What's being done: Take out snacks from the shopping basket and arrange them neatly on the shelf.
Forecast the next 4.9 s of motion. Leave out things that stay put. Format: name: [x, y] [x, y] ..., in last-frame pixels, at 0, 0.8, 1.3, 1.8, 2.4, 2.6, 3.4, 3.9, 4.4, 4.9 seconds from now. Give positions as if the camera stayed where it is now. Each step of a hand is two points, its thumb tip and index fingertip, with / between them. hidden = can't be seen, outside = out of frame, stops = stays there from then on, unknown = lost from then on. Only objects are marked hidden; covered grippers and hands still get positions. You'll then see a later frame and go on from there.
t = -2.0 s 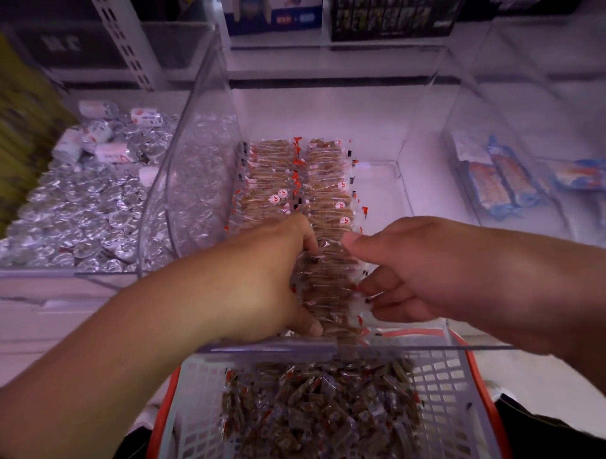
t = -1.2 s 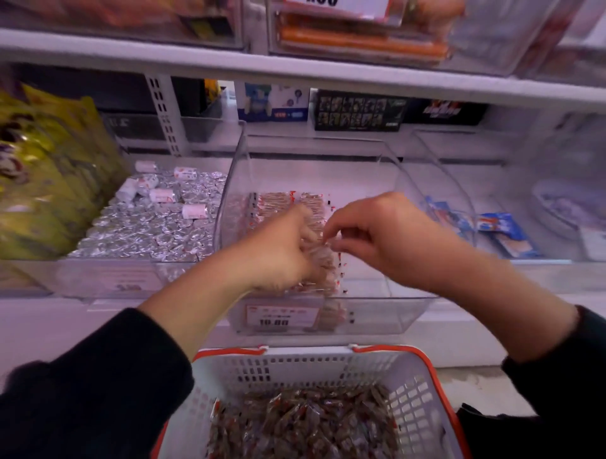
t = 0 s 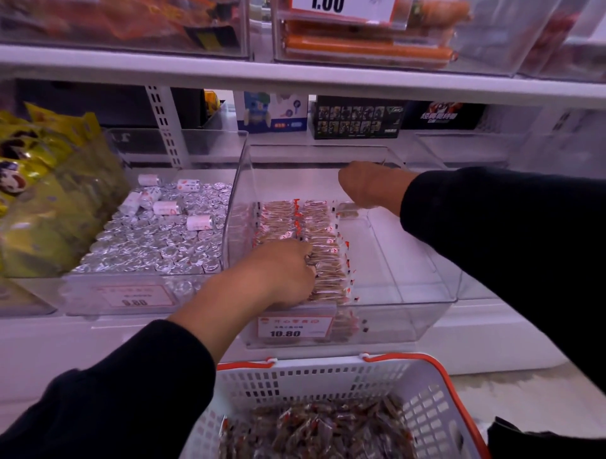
small clear-wrapped brown snack packet: [347, 211] [354, 228] [354, 228] [354, 228] [354, 228] [354, 228] [354, 228] hidden hidden hidden
bunch of clear-wrapped brown snacks: hidden hidden hidden outside [331, 402] [341, 365] [341, 332] [389, 269] [368, 230] [361, 211]
left hand: [313, 264]/[311, 248] outside outside outside [319, 409]/[315, 395] [331, 370]/[334, 355] [431, 448]/[428, 395] [353, 327]/[366, 280] [314, 264]/[305, 272] [317, 267]/[291, 305]
right hand: [362, 196]/[356, 191] outside outside/[355, 440] outside [357, 408]/[343, 394] [406, 396]/[377, 369] [378, 371]/[363, 295] [401, 322]/[399, 288] [364, 243]/[361, 234] [364, 218]/[360, 207]

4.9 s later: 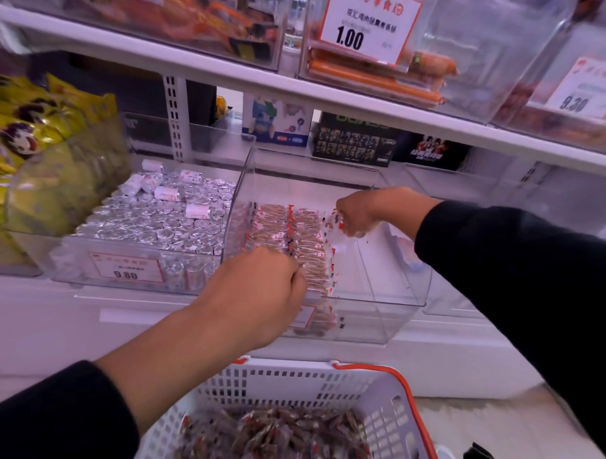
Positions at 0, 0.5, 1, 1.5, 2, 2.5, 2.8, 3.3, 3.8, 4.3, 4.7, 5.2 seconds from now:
bunch of clear-wrapped brown snacks: [348, 225] [351, 233] [352, 243] [345, 231] stops
bunch of clear-wrapped brown snacks: hidden hidden hidden hidden hidden hidden hidden hidden hidden [285, 458] outside [292, 436]
left hand: [308, 259]/[280, 290] [305, 259]/[281, 291] [305, 257]/[282, 290] [305, 257]/[282, 288] [306, 257]/[283, 291] [307, 254]/[288, 277] [315, 303]/[290, 314] outside outside [222, 455]/[218, 446] outside [279, 451]/[269, 390]
right hand: [351, 231]/[349, 220] [342, 243]/[344, 230] [343, 251]/[340, 238] [344, 237]/[338, 224] [343, 227]/[339, 214] [341, 231]/[341, 208] [332, 187]/[340, 188] outside/[313, 447] [262, 454]/[277, 438] outside outside [305, 457]/outside

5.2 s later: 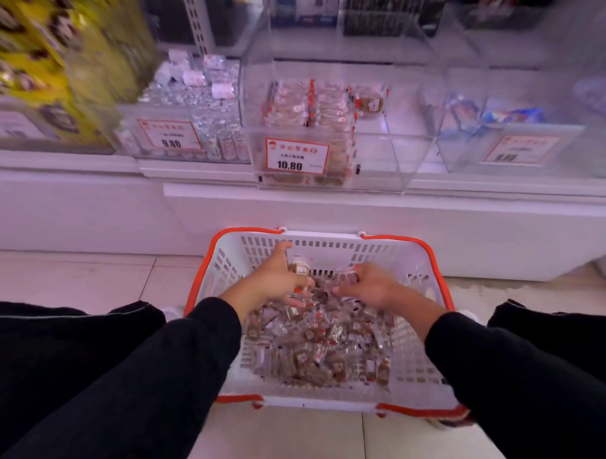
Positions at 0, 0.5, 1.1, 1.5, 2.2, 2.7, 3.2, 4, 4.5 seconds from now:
bunch of clear-wrapped brown snacks: [322, 276] [337, 212] [333, 134] [328, 151] [371, 10] [365, 105] [368, 104] [369, 109] [369, 109]
left hand: [311, 283]/[302, 247] [324, 221]/[327, 220] [341, 156]/[362, 158] [344, 158]/[363, 158] [315, 84]/[310, 85] [298, 103]/[284, 121] [297, 100]/[285, 113] [270, 328]/[257, 307] [302, 346]/[278, 338]
right hand: [333, 292]/[345, 296] [358, 216]/[348, 218] [349, 124]/[334, 124] [342, 152]/[338, 142] [357, 47]/[366, 23] [369, 120]/[369, 105] [369, 114]/[371, 85] [328, 344]/[339, 331] [302, 348]/[308, 342]

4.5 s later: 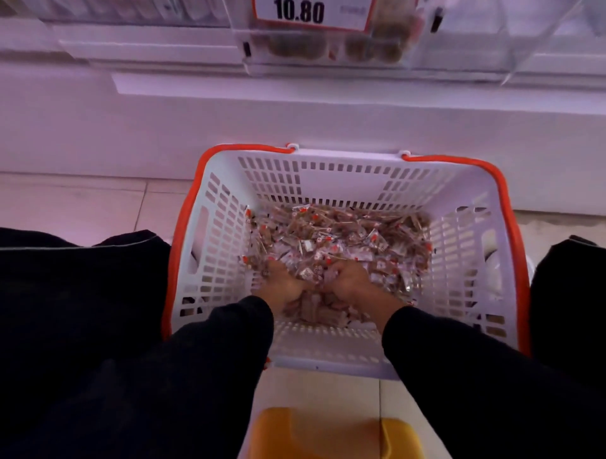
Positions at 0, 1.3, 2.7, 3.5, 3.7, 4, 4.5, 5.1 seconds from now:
bunch of clear-wrapped brown snacks: [317, 276] outside outside outside outside outside outside outside
left hand: [317, 287]/[291, 275] outside outside outside outside outside outside outside
right hand: [317, 290]/[324, 282] outside [451, 52]/outside outside [386, 12]/outside [367, 1]/outside outside outside

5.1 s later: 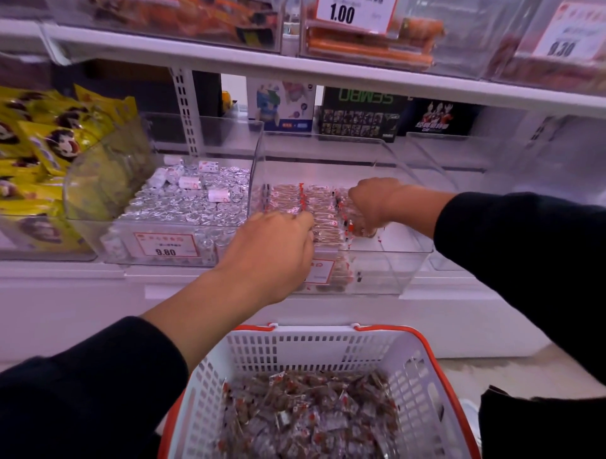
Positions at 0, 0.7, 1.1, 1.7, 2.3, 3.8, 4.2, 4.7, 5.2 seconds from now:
bunch of clear-wrapped brown snacks: [360, 222] hidden hidden hidden hidden [380, 230] [380, 230] hidden hidden
bunch of clear-wrapped brown snacks: hidden hidden hidden outside outside [338, 292] [338, 300] [384, 204] [365, 230]
left hand: [313, 224]/[308, 230] [316, 321]/[292, 325] outside/[244, 442] outside outside [379, 318]/[392, 313] [373, 374]/[377, 332] [314, 182]/[319, 210] [304, 227]/[309, 218]
right hand: [366, 231]/[362, 211] [346, 235]/[347, 244] outside/[319, 435] outside/[298, 455] outside [375, 310]/[355, 255] [355, 338]/[330, 266] [390, 225]/[393, 205] [366, 244]/[375, 238]

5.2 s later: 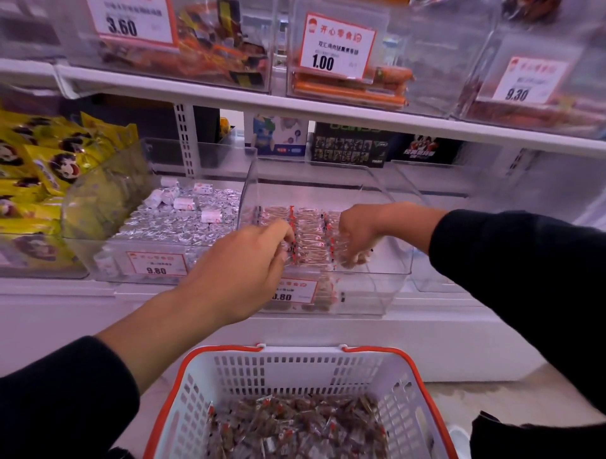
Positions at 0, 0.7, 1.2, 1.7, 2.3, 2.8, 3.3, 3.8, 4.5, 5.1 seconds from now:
bunch of clear-wrapped brown snacks: hidden hidden hidden hidden [279, 454] [325, 389] [352, 281] [337, 292] [334, 288] [343, 290]
left hand: [288, 249]/[293, 240] [293, 254]/[299, 243] [244, 449]/[237, 429] outside/[216, 445] [261, 449]/[241, 437] [291, 396]/[297, 384] [328, 277]/[339, 257] [345, 280]/[336, 258] [320, 277]/[323, 263] [329, 263]/[333, 268]
right hand: [350, 265]/[360, 259] [350, 255]/[344, 233] outside/[312, 445] outside/[312, 452] outside [367, 395]/[357, 395] [382, 284]/[371, 257] [347, 287]/[341, 260] [335, 299]/[336, 252] [326, 310]/[324, 277]

